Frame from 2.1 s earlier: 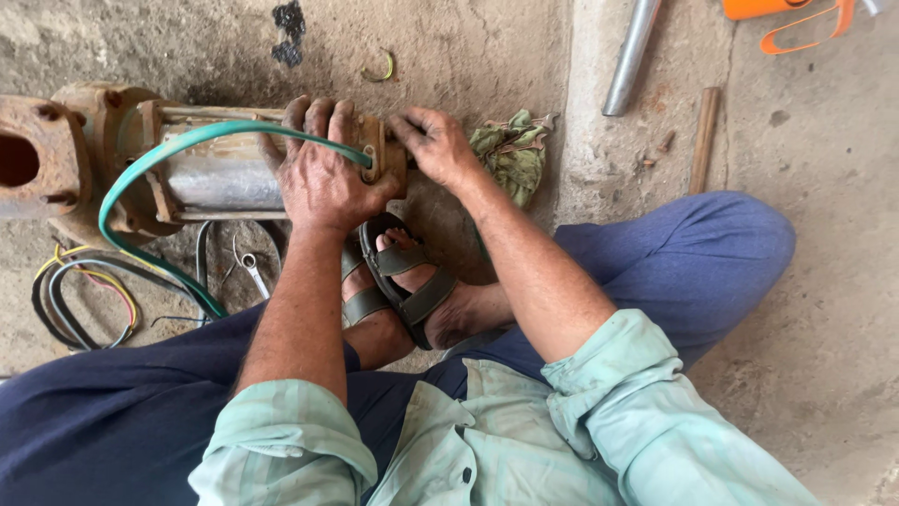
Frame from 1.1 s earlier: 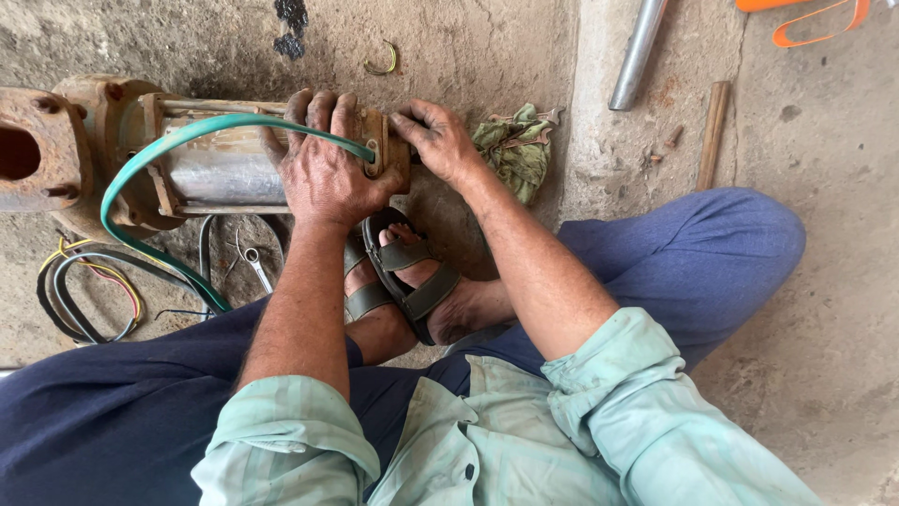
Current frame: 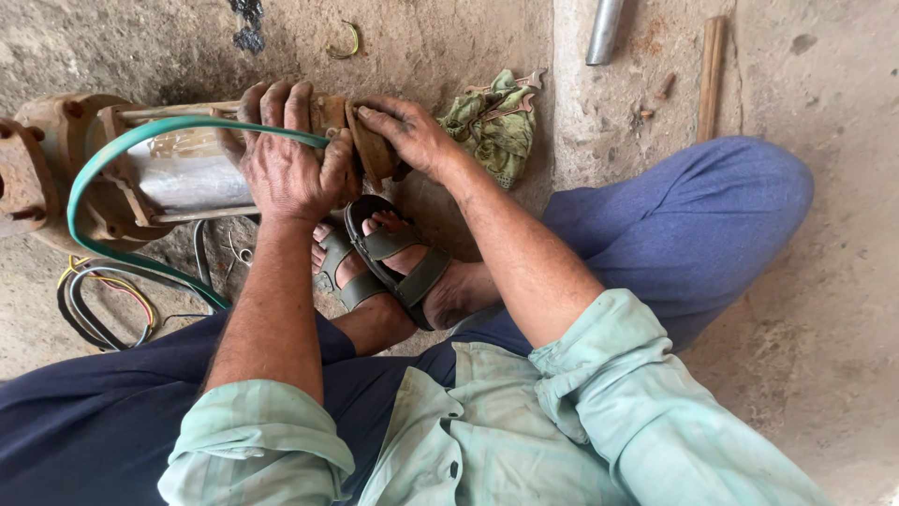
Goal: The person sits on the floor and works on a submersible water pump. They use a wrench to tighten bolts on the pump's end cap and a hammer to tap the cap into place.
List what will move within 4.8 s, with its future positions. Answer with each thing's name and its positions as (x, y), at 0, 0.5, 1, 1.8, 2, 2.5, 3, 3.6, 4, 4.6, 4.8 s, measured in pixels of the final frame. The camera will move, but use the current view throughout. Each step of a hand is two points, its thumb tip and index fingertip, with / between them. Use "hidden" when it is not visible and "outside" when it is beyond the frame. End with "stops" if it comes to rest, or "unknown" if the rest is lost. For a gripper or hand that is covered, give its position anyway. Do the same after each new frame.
rusty steel submersible pump with green cable: (169, 166) (177, 166) (169, 163) (155, 163) stops
crumpled green rag: (494, 125) (494, 125) (494, 125) (494, 125) (494, 125) (494, 125) (494, 125) (494, 125) (494, 125) (478, 129) (472, 131)
left hand: (348, 136)/(306, 87) (355, 140)/(305, 87) (371, 162)/(303, 80) stops
right hand: (361, 114)/(358, 100) (357, 123)/(351, 104) (362, 115)/(352, 97) (360, 111)/(360, 100) (358, 106)/(362, 98) (357, 97)/(362, 93) (354, 88)/(368, 70) (359, 95)/(363, 87) (359, 84)/(369, 78) (517, 124)/(512, 83) (513, 127)/(514, 74)

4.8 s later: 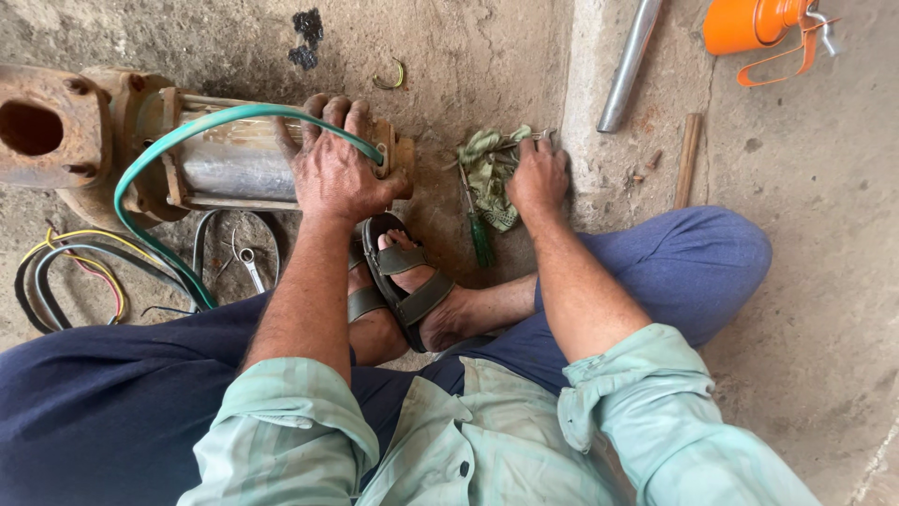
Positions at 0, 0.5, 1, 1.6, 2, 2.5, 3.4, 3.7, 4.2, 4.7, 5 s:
small steel wrench: hidden (514, 158) (490, 152) (426, 106) (418, 79) (420, 110) (408, 95) (426, 87) (443, 63) (403, 93) (422, 84)
crumpled green rag: (493, 174) (484, 174) (414, 149) stops
right hand: (521, 177)/(528, 134) (513, 168)/(529, 144) (489, 150)/(499, 148) (410, 92)/(419, 88) (415, 39)/(405, 69) (406, 87)/(405, 100) (399, 48)/(394, 78) (416, 62)/(414, 71) (427, 43)/(417, 70) (395, 55)/(397, 93) (414, 61)/(413, 82)

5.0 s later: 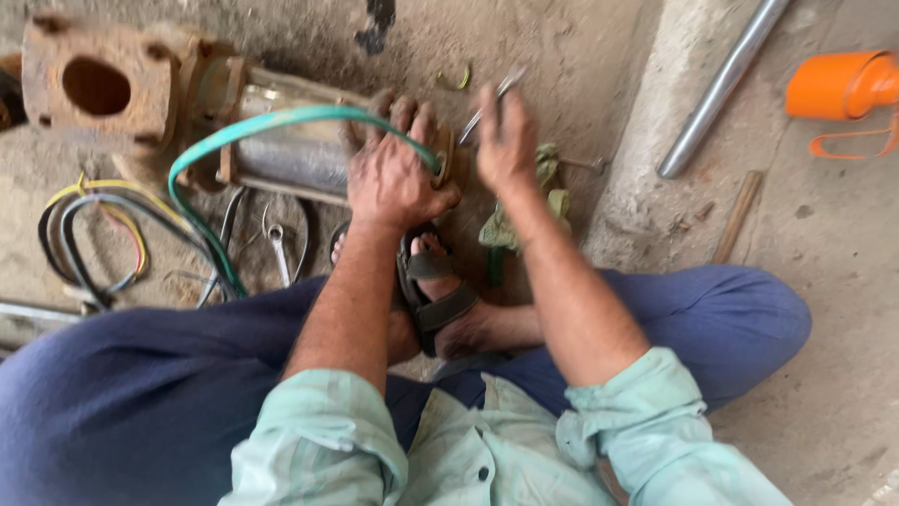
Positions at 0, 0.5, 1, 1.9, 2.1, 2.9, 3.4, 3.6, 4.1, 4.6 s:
small steel wrench: (492, 103) (508, 81) (469, 105) (491, 105) (481, 120) (471, 105) (479, 111) (473, 105) (477, 114) (473, 102)
right hand: (491, 81)/(480, 97) (501, 53)/(481, 79) (465, 57)/(455, 75) (485, 79)/(486, 96) (471, 90)/(473, 100) (465, 71)/(462, 101) (468, 78)/(468, 97) (465, 70)/(464, 97) (463, 97)/(471, 103) (469, 53)/(456, 90)

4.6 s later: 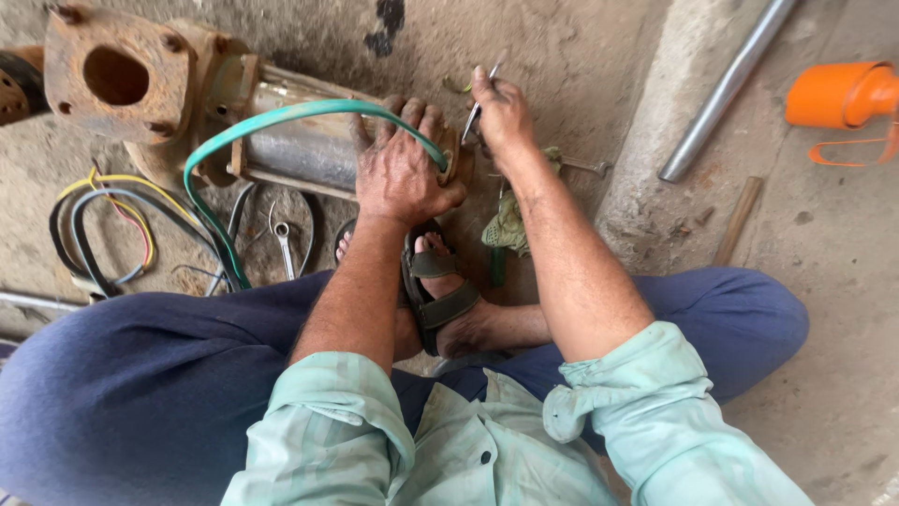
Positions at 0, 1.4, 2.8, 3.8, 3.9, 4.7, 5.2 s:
rusty steel submersible pump with green cable: (263, 121) (280, 2) outside outside outside outside outside
small steel wrench: (480, 103) (554, 156) (554, 156) hidden hidden hidden hidden
ball-peen hammer with steel handle: (743, 63) (742, 80) (520, 188) (536, 164) stops
small rusty bolt: (704, 216) (704, 216) (704, 216) (704, 216) (700, 214) (664, 195) (628, 219)
left hand: (459, 193)/(430, 104) (485, 63)/(453, 6) (472, 94)/outside (479, 93)/outside (485, 84)/outside (483, 87)/(477, 65) (406, 278)/(381, 190)
right hand: (477, 55)/(464, 91) (646, 130)/(666, 131) (482, 232)/(490, 225) (558, 201)/(569, 201) (625, 194)/(631, 192) (642, 192)/(655, 166) (596, 214)/(613, 200)

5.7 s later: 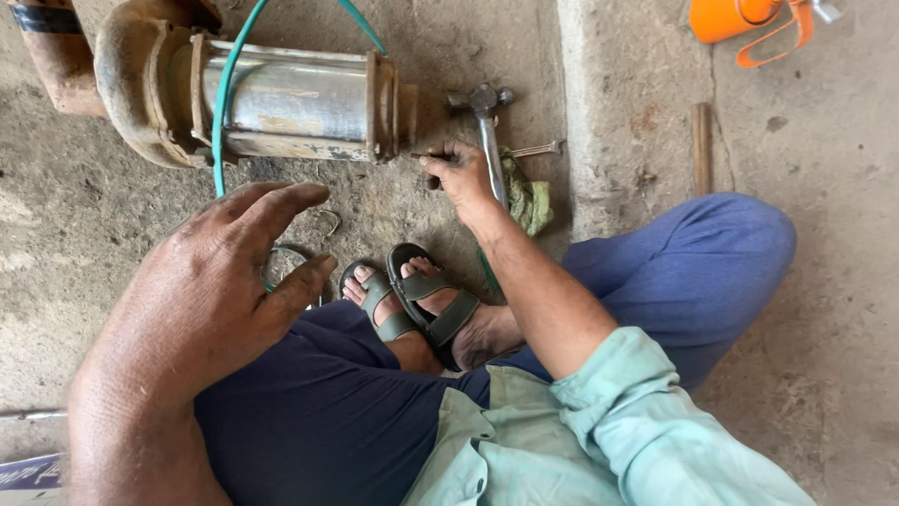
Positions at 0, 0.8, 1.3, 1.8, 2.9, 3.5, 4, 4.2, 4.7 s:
small rusty bolt: (427, 156) (407, 149) stops
left hand: (336, 269)/(313, 191) (302, 281)/(290, 195) (314, 287)/(300, 197) (310, 275)/(296, 191) (303, 274)/(283, 191) (304, 278)/(284, 192) (304, 278)/(285, 186) (305, 275)/(284, 184) (308, 269)/(284, 186)
right hand: (426, 164)/(431, 154) (409, 156)/(409, 150) (406, 155)/(406, 154) stops

